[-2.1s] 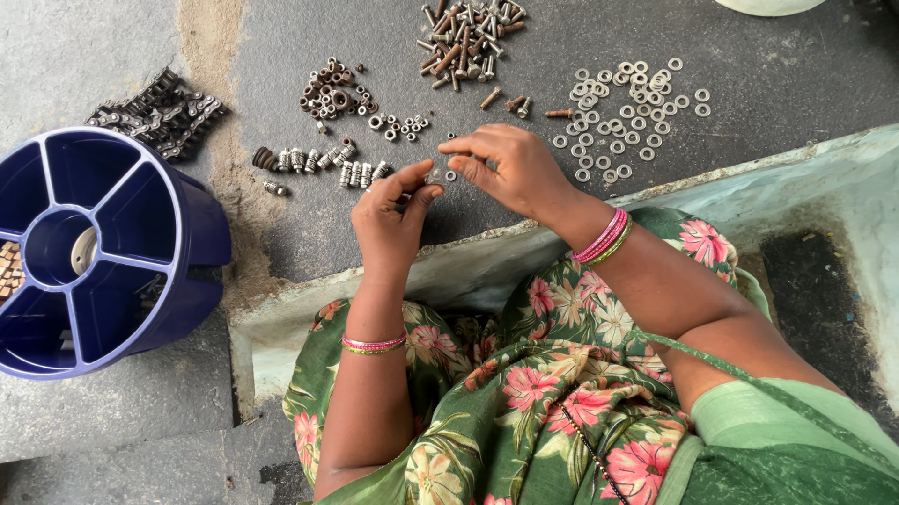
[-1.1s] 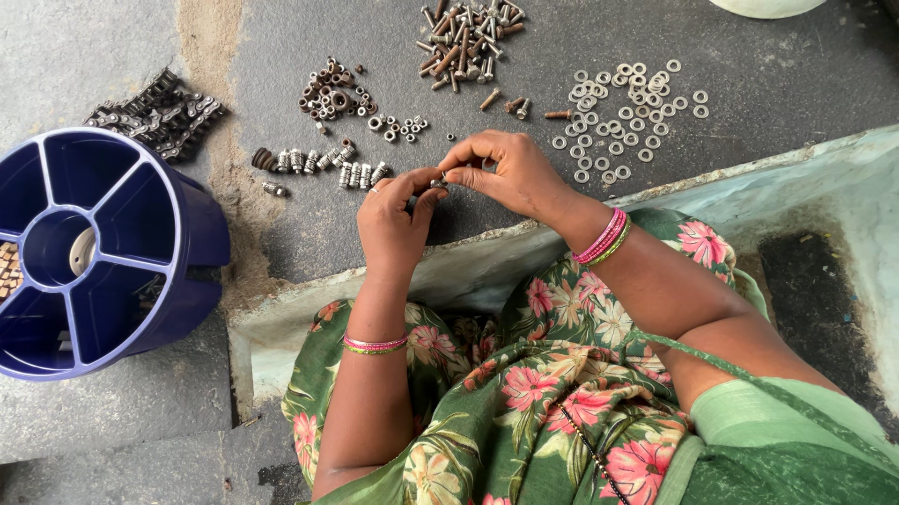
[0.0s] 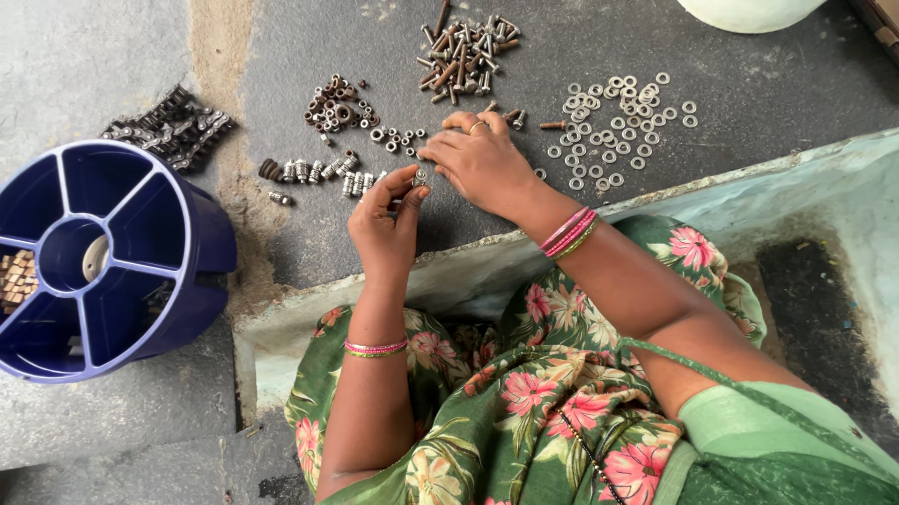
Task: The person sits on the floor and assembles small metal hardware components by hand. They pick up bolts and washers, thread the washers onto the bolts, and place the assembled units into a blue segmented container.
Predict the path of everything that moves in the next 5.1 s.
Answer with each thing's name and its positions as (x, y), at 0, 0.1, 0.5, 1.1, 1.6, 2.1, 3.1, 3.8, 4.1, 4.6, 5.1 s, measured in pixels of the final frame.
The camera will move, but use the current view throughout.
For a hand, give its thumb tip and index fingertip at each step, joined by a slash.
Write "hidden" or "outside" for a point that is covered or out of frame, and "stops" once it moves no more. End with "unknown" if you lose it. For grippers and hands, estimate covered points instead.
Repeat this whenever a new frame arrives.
right hand: (439, 171)/(423, 152) (442, 179)/(433, 167) (443, 187)/(444, 173) (438, 177)/(433, 162) (435, 188)/(437, 170) (437, 185)/(435, 168) (447, 182)/(431, 181) (434, 194)/(456, 181) (435, 186)/(442, 162) (435, 181)/(444, 170) (433, 184)/(453, 176)

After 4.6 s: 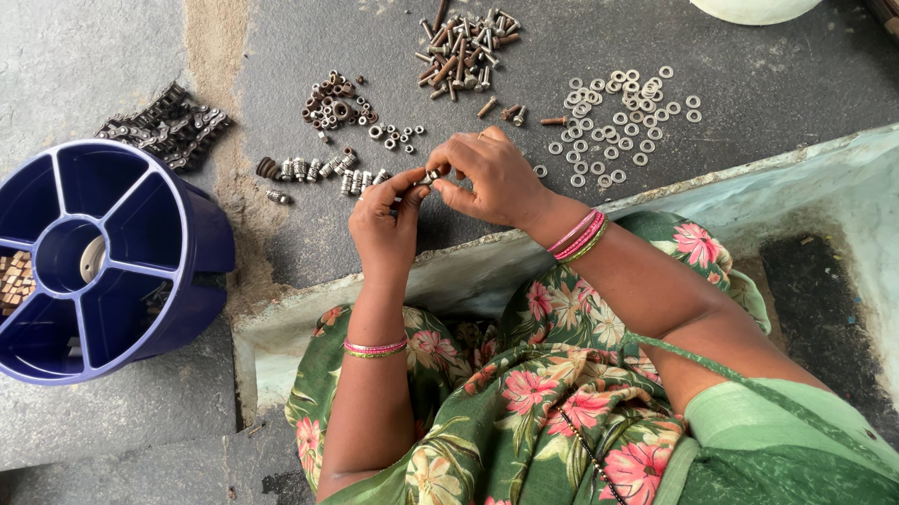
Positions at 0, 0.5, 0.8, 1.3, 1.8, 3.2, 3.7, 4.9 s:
silver bolt stacked with nuts: (427, 178) (425, 181) (428, 181) (426, 178) (428, 177) (427, 179) (425, 181) (392, 189)
left hand: (428, 188)/(419, 172) (429, 189)/(421, 176) (427, 187)/(419, 175) (425, 186)/(415, 173) (426, 188)/(416, 174) (424, 186)/(413, 176) (424, 188)/(416, 180) (392, 198)/(395, 180)

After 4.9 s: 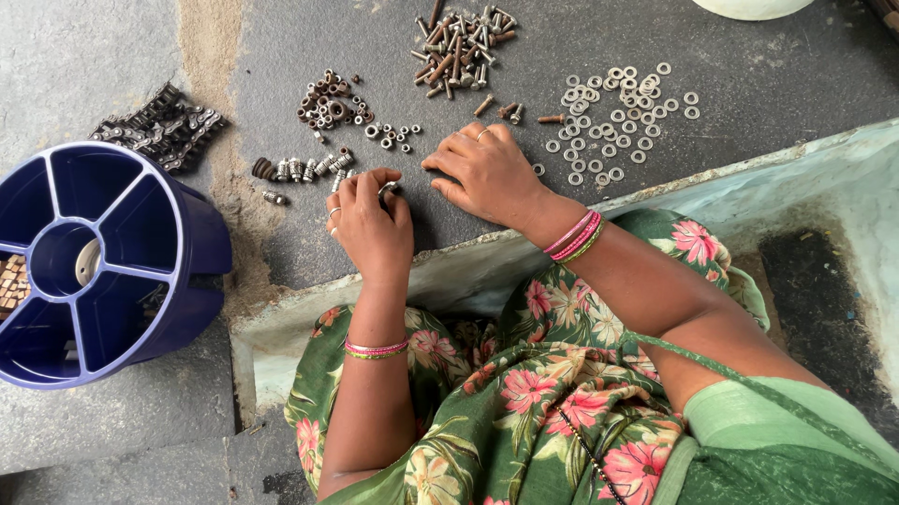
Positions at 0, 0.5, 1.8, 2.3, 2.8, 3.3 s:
silver bolt stacked with nuts: (389, 188) (387, 190) hidden hidden (368, 184) (368, 184)
short metal bolt: hidden hidden (494, 99) (493, 113) (440, 191) (436, 194)
left hand: (389, 197)/(392, 179) (397, 196)/(393, 172) (408, 191)/(407, 171) (409, 188)/(408, 174) (439, 191)/(437, 174) (439, 191)/(439, 189)
right hand: (434, 187)/(429, 166) (447, 170)/(431, 124) (507, 99)/(494, 90) (504, 116)/(499, 103) (453, 191)/(458, 168) (525, 110)/(521, 82)

